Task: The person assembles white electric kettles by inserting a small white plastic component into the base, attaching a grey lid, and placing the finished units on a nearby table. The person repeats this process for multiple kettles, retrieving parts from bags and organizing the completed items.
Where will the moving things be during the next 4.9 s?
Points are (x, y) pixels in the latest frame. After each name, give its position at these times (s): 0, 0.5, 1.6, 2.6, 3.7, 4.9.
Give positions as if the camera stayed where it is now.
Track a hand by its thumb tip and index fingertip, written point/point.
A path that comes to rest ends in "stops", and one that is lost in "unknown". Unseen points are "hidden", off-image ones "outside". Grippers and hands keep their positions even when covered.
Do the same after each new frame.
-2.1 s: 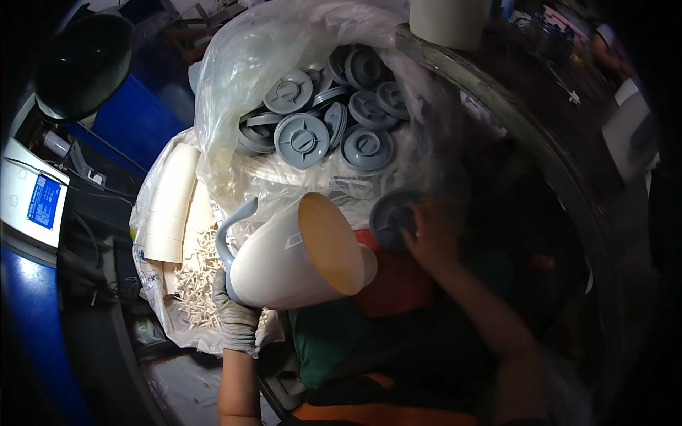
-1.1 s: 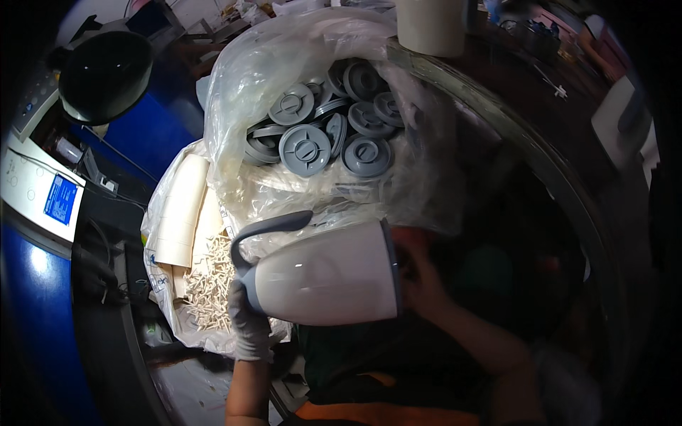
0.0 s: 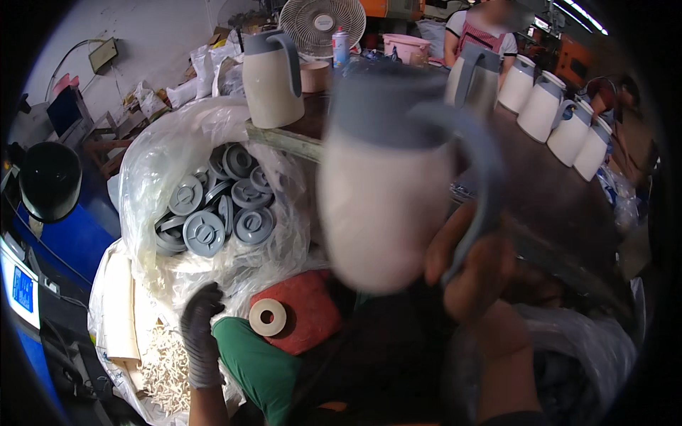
white kettle with grey handle: (386, 181) (479, 98) (477, 88) stops
white kettle body: hidden hidden hidden hidden outside (271, 330)
left hand: (207, 303)/(214, 292) (269, 322)/(271, 312) (271, 339)/(272, 338) (268, 339)/(272, 338) outside (215, 378)/(205, 362)
right hand: (480, 243)/(450, 222) (471, 150)/(484, 143) (347, 308)/(342, 297) (344, 308)/(339, 298) (358, 292)/(352, 283) (321, 302)/(306, 304)

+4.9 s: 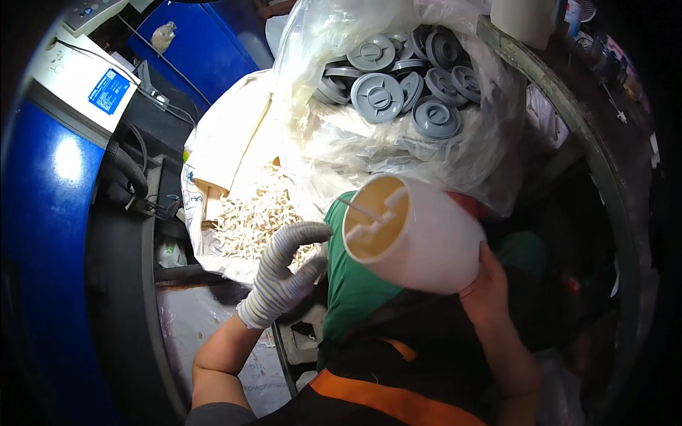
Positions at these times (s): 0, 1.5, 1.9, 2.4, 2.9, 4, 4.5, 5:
white kettle body: (416, 236) (390, 328) (399, 328) (404, 328) (390, 332) (436, 327) (439, 338) (441, 308)
small white plastic sprue: (375, 216) (391, 294) hidden hidden hidden hidden hidden hidden
left hand: (323, 260)/(323, 235) (376, 293)/(383, 284) (407, 291)/(399, 282) (404, 309)/(400, 286) (367, 279)/(368, 268) (452, 275)/(463, 270) (468, 295)/(485, 293) (461, 275)/(481, 275)
right hand: (486, 243)/(467, 234) (410, 324)/(417, 309) (414, 308)/(422, 274) (427, 319)/(430, 297) (422, 329)/(429, 311) outside outside (515, 259)/(503, 252)

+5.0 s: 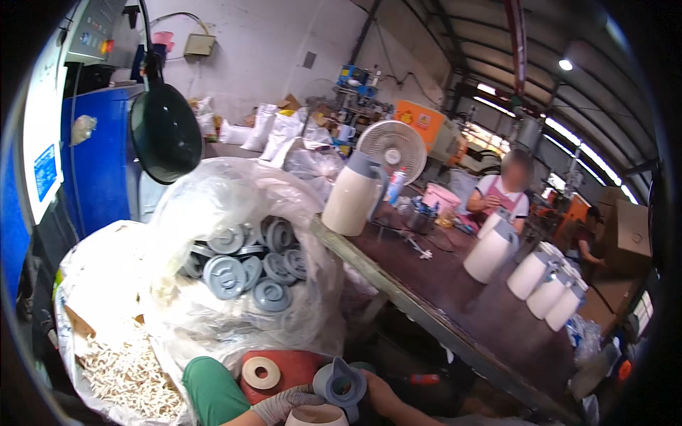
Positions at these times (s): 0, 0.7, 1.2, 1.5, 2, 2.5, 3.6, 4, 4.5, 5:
white kettle body: (317, 417) outside outside outside outside outside (307, 376) (306, 381) (305, 386) (276, 376)
grey kettle top with spout and handle: (341, 384) (324, 373) (315, 387) (315, 394) (316, 397) (318, 402) (311, 355) (321, 369) (300, 345) (228, 356)
cream plastic ring: (260, 373) (260, 373) (260, 373) (260, 373) (260, 373) (260, 373) (307, 335) (319, 347) (257, 356) hidden
left hand: (320, 392)/(335, 389) (290, 375)/(312, 384) (282, 368)/(311, 383) (297, 386)/(314, 394) (312, 394)/(317, 394) (308, 396)/(311, 395) (316, 352)/(317, 315) (326, 358)/(330, 321) (258, 349)/(255, 341) (235, 354)/(233, 351)
right hand: (356, 373)/(345, 374) (363, 372)/(352, 368) (349, 381)/(339, 378) (345, 390)/(336, 385) (344, 396)/(337, 388) (345, 393)/(349, 408) (324, 381)/(329, 368) (324, 381)/(327, 372) (342, 361)/(341, 365) (278, 320)/(277, 321)

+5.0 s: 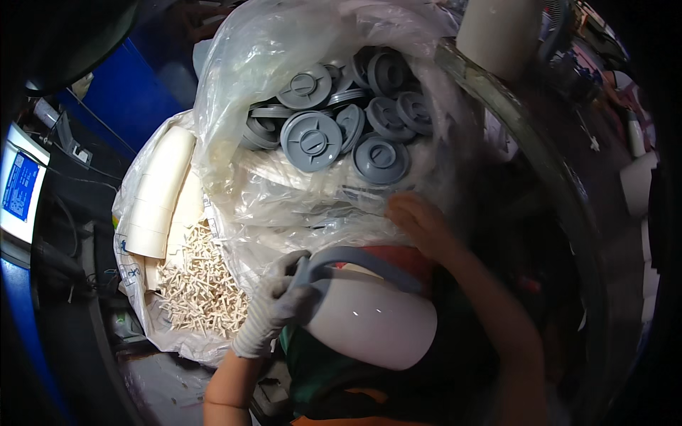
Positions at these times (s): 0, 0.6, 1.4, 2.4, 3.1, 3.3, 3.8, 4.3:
white kettle body: (371, 322) (306, 267) (342, 314) (354, 340) (538, 392) (643, 286) hidden hidden
grey kettle top with spout and handle: (305, 290) (227, 272) (271, 316) (284, 329) (611, 292) hidden hidden hidden
grey round base cap: (380, 160) (405, 258) (419, 324) (426, 359) hidden hidden hidden hidden
white kettle body: hidden hidden hidden hidden hidden hidden (158, 382) (197, 361)
left hand: (313, 291)/(315, 275) (214, 270)/(237, 260) (250, 295)/(277, 284) (259, 309)/(281, 298) (382, 336)/(387, 316) (376, 345)/(381, 334) (181, 306)/(171, 295) (214, 364)/(207, 367)
right hand: (391, 216)/(389, 214) (423, 235)/(433, 222) (411, 339)/(428, 289) (412, 363)/(432, 320) (552, 422)/(570, 399) unknown

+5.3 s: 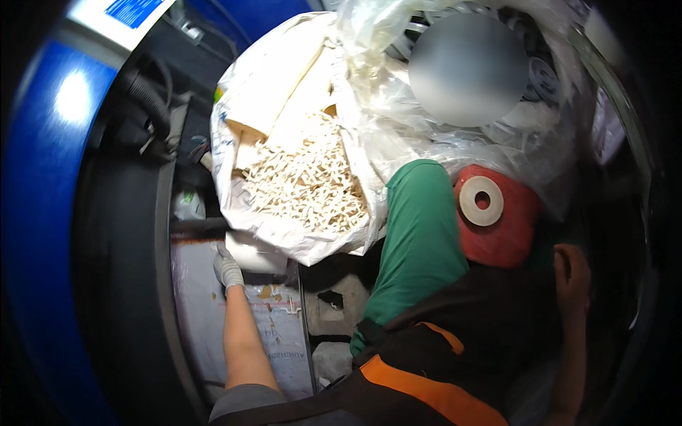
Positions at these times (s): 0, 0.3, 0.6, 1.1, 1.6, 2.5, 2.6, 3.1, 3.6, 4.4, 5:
white kettle body: (257, 253) (239, 250) (463, 302) (441, 312) (420, 325) (521, 334) (507, 339) (507, 338) (495, 339) (486, 325) (482, 332)
grey kettle top with spout and handle: hidden hidden hidden hidden hidden hidden hidden hidden (598, 363) (525, 259) (518, 269)
small white plastic sprue: hidden (222, 225) (473, 270) hidden hidden hidden hidden hidden hidden hidden hidden
left hand: (219, 242)/(226, 252) (221, 237)/(217, 246) (448, 300)/(447, 287) (487, 291)/(454, 301) (431, 168)/(401, 242) (506, 242)/(507, 259) (522, 267)/(511, 270) (518, 272)/(514, 282) (543, 284)/(543, 294) (499, 208)/(519, 246) (527, 275)/(519, 256)
right hand: (562, 256)/(559, 249) (495, 246)/(491, 241) (487, 316)/(504, 283) (478, 333)/(493, 313) (443, 371)/(469, 357) (570, 389)/(570, 390) (550, 411)/(551, 415) outside (595, 381)/(623, 334) (555, 274)/(551, 252) (540, 284)/(541, 258)

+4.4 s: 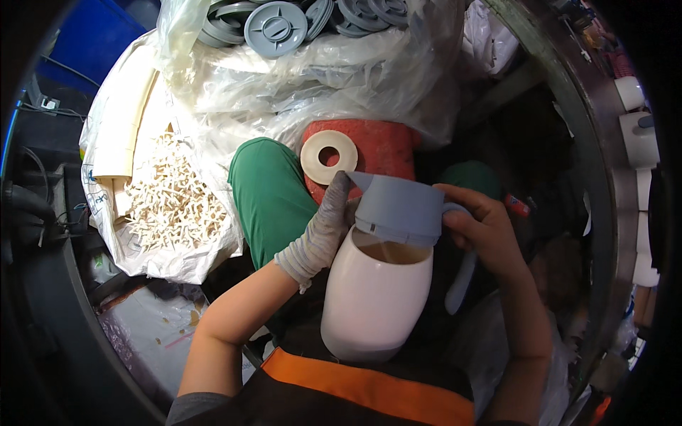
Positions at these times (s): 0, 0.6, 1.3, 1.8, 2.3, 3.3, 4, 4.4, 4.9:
white kettle body: (375, 295) (380, 302) (385, 309) (426, 257) (387, 188) (381, 183) (293, 164) (234, 162) (258, 154)
grey kettle top with spout and handle: (399, 209) (393, 223) (398, 233) (471, 174) (407, 154) (422, 105) (204, 149) (169, 182) (189, 160)
grey round base cap: (275, 29) (275, 29) (275, 29) (275, 29) (275, 29) (275, 29) (275, 29) (272, 30) (329, 123)
cream plastic ring: (328, 157) (328, 157) (328, 157) (320, 137) (398, 111) (302, 95) (323, 139) (332, 159) hidden
left hand: (334, 165)/(395, 193) (389, 234)/(395, 205) (394, 252)/(399, 216) (336, 151)/(324, 109) (416, 151)/(430, 72) (311, 96)/(302, 67) (188, 143)/(214, 133) (153, 186)/(178, 173) (178, 164)/(209, 153)
right hand: (446, 215)/(437, 189) (434, 229)/(428, 198) (441, 227)/(426, 239) (517, 197)/(503, 208) (412, 177)/(422, 148) (456, 155)/(445, 161) (316, 49)/(322, 34) (270, 42)/(279, 24) (338, 167)/(325, 96)

